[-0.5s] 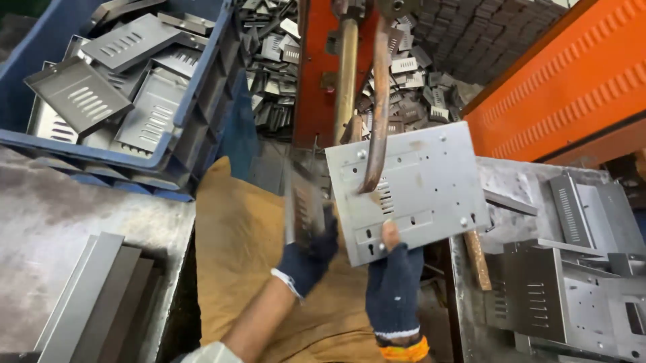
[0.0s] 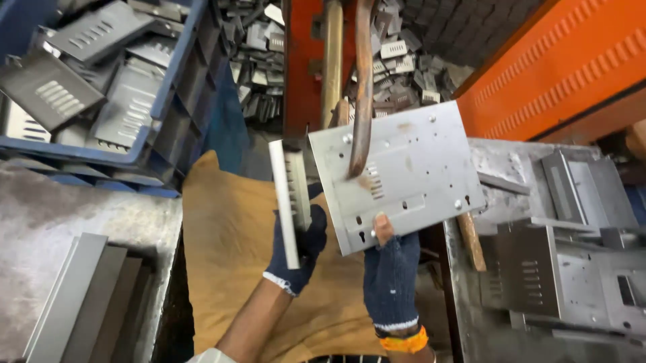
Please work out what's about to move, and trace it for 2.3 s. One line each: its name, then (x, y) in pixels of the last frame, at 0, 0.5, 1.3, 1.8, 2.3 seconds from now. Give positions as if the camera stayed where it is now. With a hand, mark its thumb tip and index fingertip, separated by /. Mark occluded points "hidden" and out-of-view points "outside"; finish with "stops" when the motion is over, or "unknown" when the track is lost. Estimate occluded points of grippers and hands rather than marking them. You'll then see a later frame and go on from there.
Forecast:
large perforated metal chassis plate: (396, 176) (401, 184) (399, 176) (398, 123) (396, 114)
small louvered metal side panel: (291, 200) (321, 202) (324, 199) (319, 142) (322, 130)
left hand: (310, 210)/(318, 194) (301, 185)/(323, 197) (336, 224)/(316, 182) (345, 185)/(309, 137) (347, 171)/(312, 128)
right hand: (384, 219)/(393, 200) (386, 226)/(398, 207) (392, 221)/(402, 204) (389, 167)/(394, 151) (390, 152)/(391, 134)

